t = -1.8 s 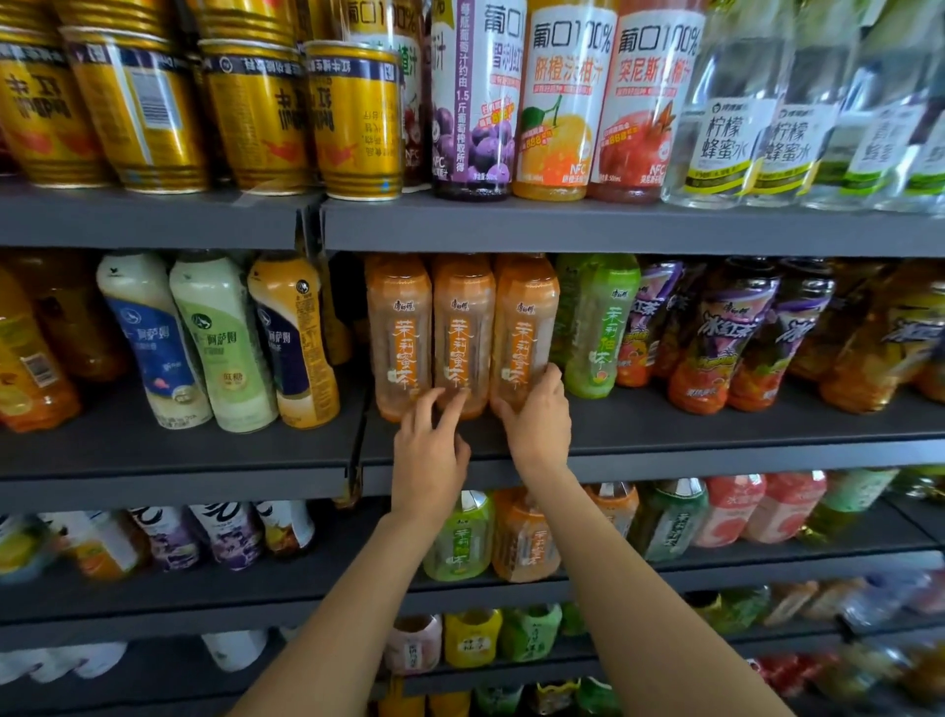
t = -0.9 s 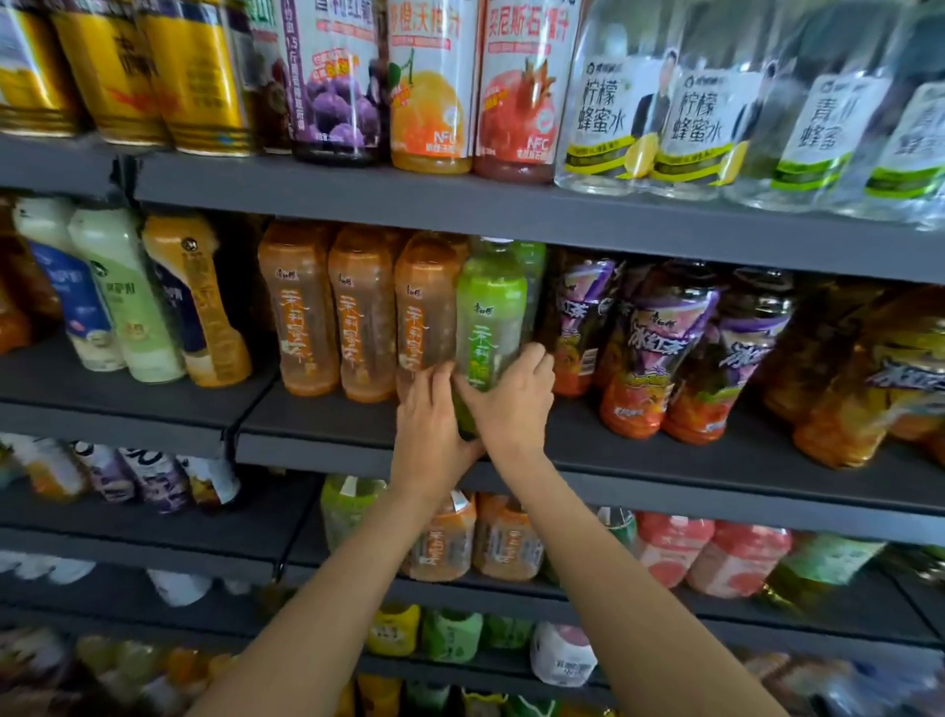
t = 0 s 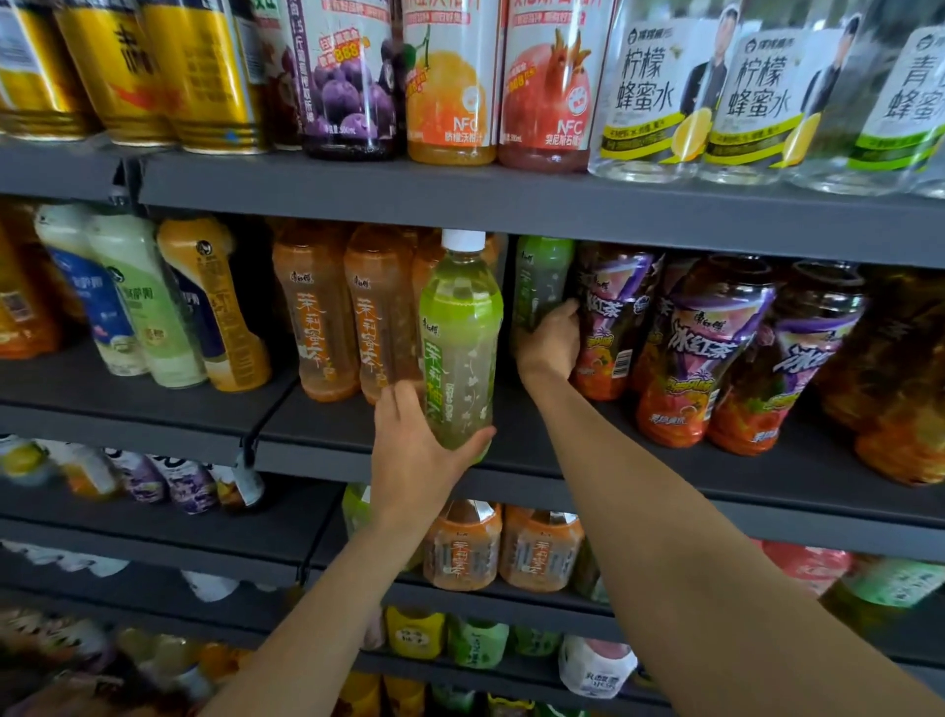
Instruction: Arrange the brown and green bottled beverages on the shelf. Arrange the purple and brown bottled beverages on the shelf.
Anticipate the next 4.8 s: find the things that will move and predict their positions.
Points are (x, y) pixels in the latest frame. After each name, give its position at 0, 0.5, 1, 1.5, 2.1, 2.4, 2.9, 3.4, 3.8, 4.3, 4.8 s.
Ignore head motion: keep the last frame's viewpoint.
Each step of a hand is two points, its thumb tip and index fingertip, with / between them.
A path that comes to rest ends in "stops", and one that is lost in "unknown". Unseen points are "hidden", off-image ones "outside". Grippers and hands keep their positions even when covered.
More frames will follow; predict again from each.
brown tea bottle: (428, 281) (428, 281) (428, 281) (446, 322) (452, 318) (452, 319) (448, 321) stops
green tea bottle: (459, 347) (459, 347) (518, 334) (519, 327) (525, 326) (526, 327) (522, 319) (524, 324) stops
green tea bottle: (540, 288) (530, 305) (564, 291) stops
left hand: (489, 425)/(425, 388) (490, 426)/(429, 390) (541, 407)/(480, 377) (451, 399)/(409, 362) (470, 392)/(419, 369) (469, 392)/(420, 369) (377, 389)/(339, 368) (390, 397)/(359, 380) (469, 391)/(456, 368) (608, 373)/(568, 340) (608, 371)/(573, 352)
right hand: (518, 327)/(565, 305) (511, 346)/(539, 320) (546, 346)/(541, 346) (495, 383)/(526, 346) (503, 391)/(539, 358) (504, 395)/(535, 358) (429, 381)/(484, 359) (440, 385)/(483, 376) (598, 374)/(656, 369) (681, 399)/(721, 383) (682, 397)/(719, 383)

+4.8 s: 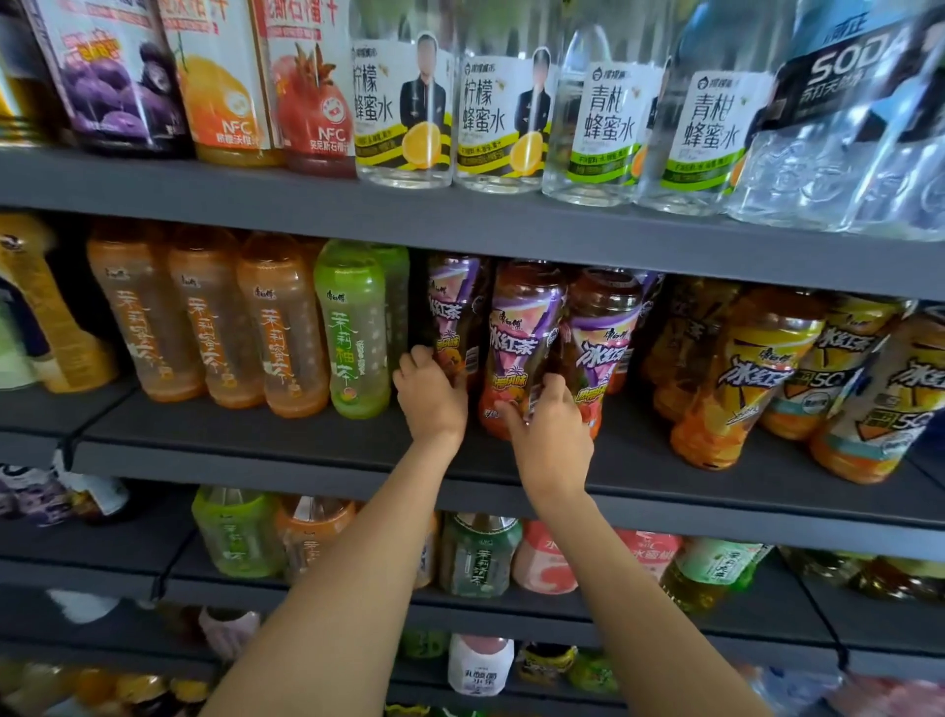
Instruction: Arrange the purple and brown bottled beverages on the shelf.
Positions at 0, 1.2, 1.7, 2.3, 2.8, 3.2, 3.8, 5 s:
purple-label iced tea bottle: (518, 347) (433, 341) (438, 344) (444, 343) (442, 341) (442, 343) (434, 335) (434, 335)
purple-label iced tea bottle: (596, 355) (595, 354) (518, 350) (515, 349) (516, 351) (516, 351) (514, 351) (502, 374)
purple-label iced tea bottle: hidden (574, 333) (574, 333) (574, 333) (580, 332) (580, 333) (588, 344) (549, 321)
purple-label iced tea bottle: hidden hidden (625, 323) (625, 323) (625, 323) (625, 323) (625, 323) (587, 325)
left hand: (457, 372)/(426, 354) (434, 378)/(405, 352) (439, 384)/(411, 362) (447, 384)/(419, 365) (451, 406)/(412, 356) (452, 404)/(405, 365) (556, 409)/(530, 376) (535, 406)/(503, 370)
right hand: (503, 394)/(543, 381) (551, 387)/(613, 369) (482, 388)/(532, 372) (485, 388)/(533, 364) (560, 348)/(579, 345) (554, 364)/(600, 350) (557, 375)/(599, 349) (566, 353)/(598, 342)

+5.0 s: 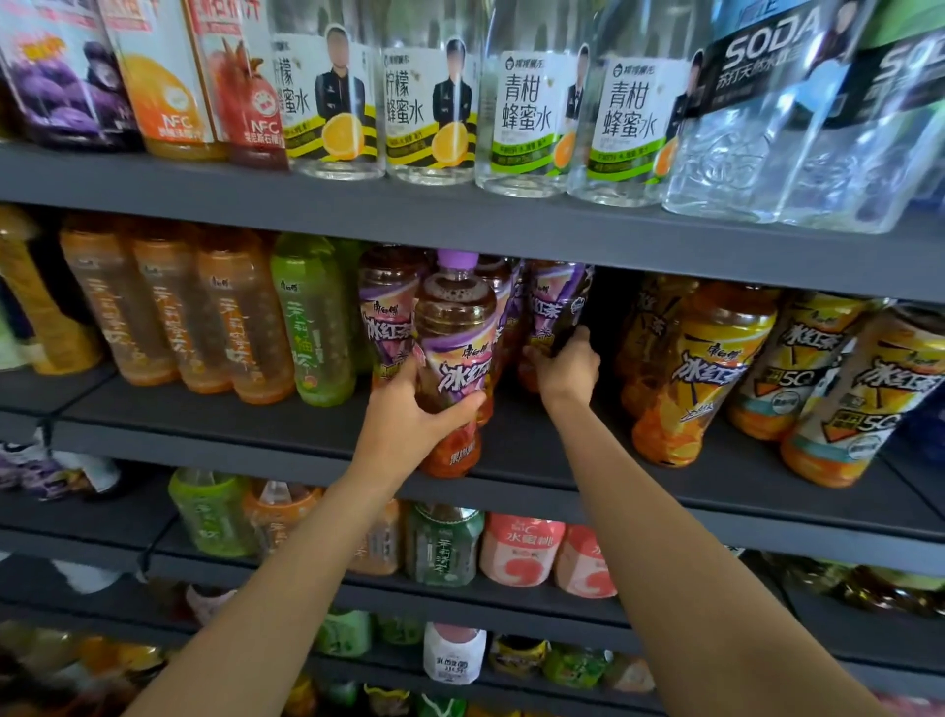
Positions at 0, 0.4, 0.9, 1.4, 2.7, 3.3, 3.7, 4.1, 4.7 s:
purple-label iced tea bottle: (455, 365) (455, 364) (453, 365) (454, 364) (471, 341) (424, 359) (416, 363) (410, 363) (455, 352)
purple-label iced tea bottle: (501, 318) (501, 318) (501, 318) (501, 318) hidden (484, 307) (499, 318) (499, 314) (510, 288)
purple-label iced tea bottle: (554, 318) (526, 318) (554, 319) (554, 315) (594, 348) stops
left hand: (479, 397)/(451, 360) (479, 395)/(452, 358) (477, 395)/(451, 362) (478, 395)/(450, 358) (487, 376)/(445, 368) (447, 409)/(406, 386) (446, 408)/(404, 384) (447, 410)/(405, 389) (484, 386)/(434, 373)
right hand: (531, 346)/(565, 336) (502, 352)/(534, 333) (529, 345)/(569, 327) (536, 362)/(577, 352) (566, 358)/(632, 316) (455, 338)/(482, 324) (464, 360)/(511, 331) (472, 365)/(511, 338) (579, 358)/(639, 323)

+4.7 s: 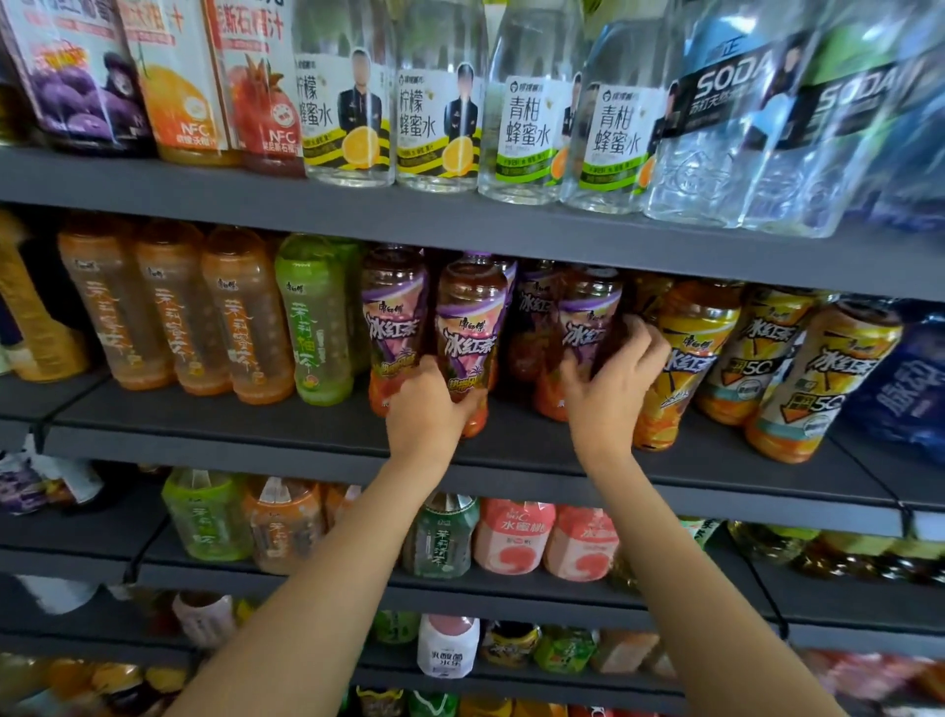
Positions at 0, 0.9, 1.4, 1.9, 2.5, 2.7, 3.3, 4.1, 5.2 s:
purple-label iced tea bottle: (470, 343) (501, 320) (501, 320) (501, 320) (501, 320) (491, 339) (478, 339) stops
purple-label iced tea bottle: (579, 340) (527, 352) (490, 365) (487, 364) (541, 353) (533, 351) (537, 343) (539, 343) (549, 343)
left hand: (482, 380)/(434, 369) (553, 387)/(496, 350) (522, 397)/(479, 367) (512, 396)/(477, 368) (562, 375)/(516, 357) (497, 382)/(471, 357) (479, 384)/(438, 355) (471, 404)/(435, 368) (409, 386)/(355, 346)
right hand: (570, 352)/(622, 319) (518, 403)/(542, 391) (519, 343)/(555, 331) (522, 355)/(554, 344) (529, 420)/(546, 374) (516, 395)/(543, 368) (508, 396)/(546, 386) (508, 402)/(553, 381) (457, 386)/(496, 358)

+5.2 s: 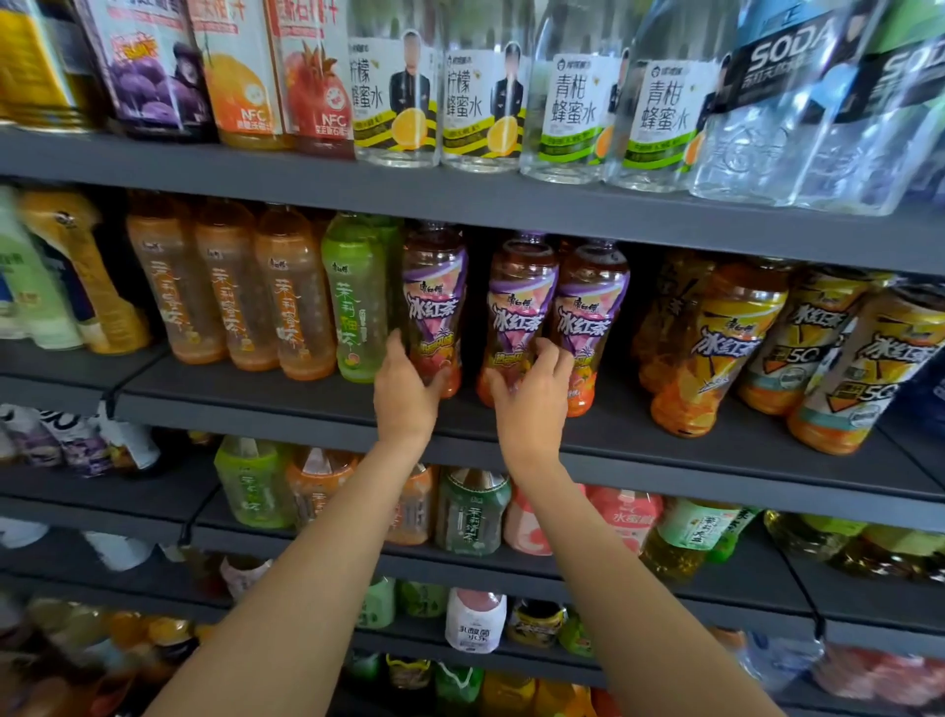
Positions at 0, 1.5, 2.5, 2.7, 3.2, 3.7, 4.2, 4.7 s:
purple-label iced tea bottle: hidden (448, 282) (472, 248) hidden hidden hidden hidden hidden
purple-label iced tea bottle: (434, 309) (376, 317) (439, 311) (445, 309) (441, 309) (446, 302) stops
purple-label iced tea bottle: (518, 318) (531, 321) (522, 317) (521, 316) (515, 318) (517, 317) (519, 320) (538, 314)
purple-label iced tea bottle: (586, 327) (586, 327) (586, 327) (586, 327) (588, 321) (583, 323) (577, 322) (542, 334)
left hand: (447, 365)/(396, 326) (381, 382)/(357, 347) (443, 367)/(416, 335) (450, 365)/(419, 332) (450, 380)/(426, 342) (502, 389)/(478, 343) (505, 392)/(480, 348) (588, 373)/(533, 347)
right hand: (495, 366)/(534, 340) (429, 334)/(477, 309) (495, 383)/(541, 352) (494, 383)/(540, 354) (548, 360)/(593, 335) (560, 382)/(596, 358) (554, 398)/(595, 362) (555, 413)/(562, 387)

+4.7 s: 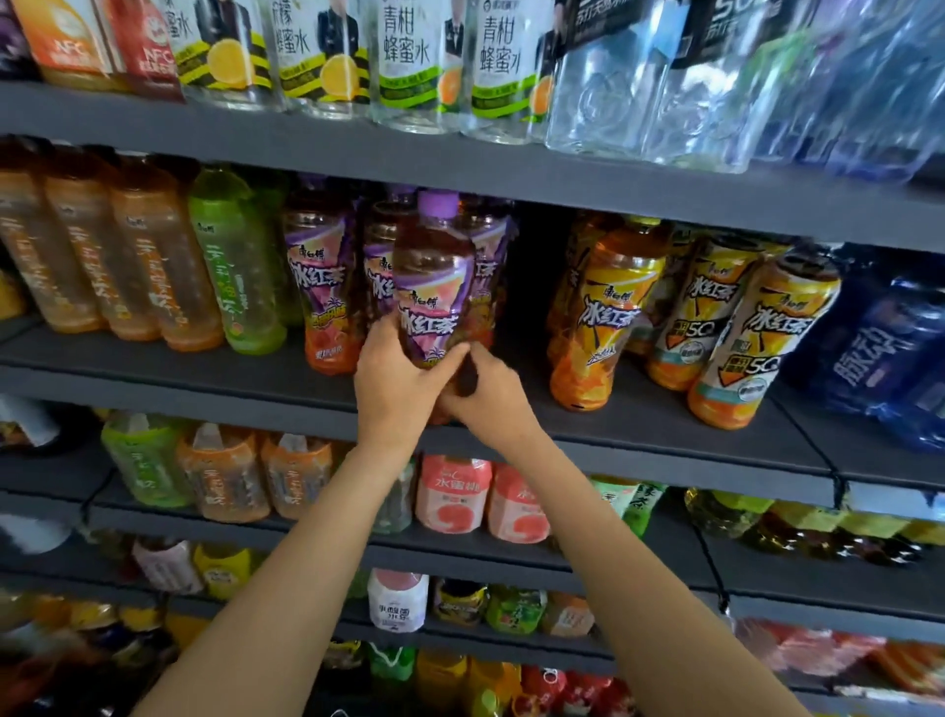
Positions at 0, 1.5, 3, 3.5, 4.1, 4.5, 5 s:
purple-label iced tea bottle: (384, 266) (384, 266) (384, 266) (384, 266) (384, 266) (392, 283) (399, 285)
purple-label iced tea bottle: (431, 303) (355, 302) (355, 297) (355, 297) (476, 297) stops
purple-label iced tea bottle: (484, 269) (484, 269) (487, 274) (456, 268) hidden hidden hidden
purple-label iced tea bottle: hidden (490, 245) (468, 266) hidden hidden hidden hidden
left hand: (464, 342)/(412, 315) (383, 335)/(337, 302) (381, 335)/(340, 300) (382, 337)/(340, 302) (494, 333)/(453, 306) (412, 355)/(361, 318) (408, 355)/(366, 327)
right hand: (437, 384)/(450, 359) (479, 284)/(504, 273) (486, 333)/(540, 314) (459, 331)/(504, 302) (460, 381)/(481, 343) (443, 366)/(484, 330) (449, 354)/(488, 336)

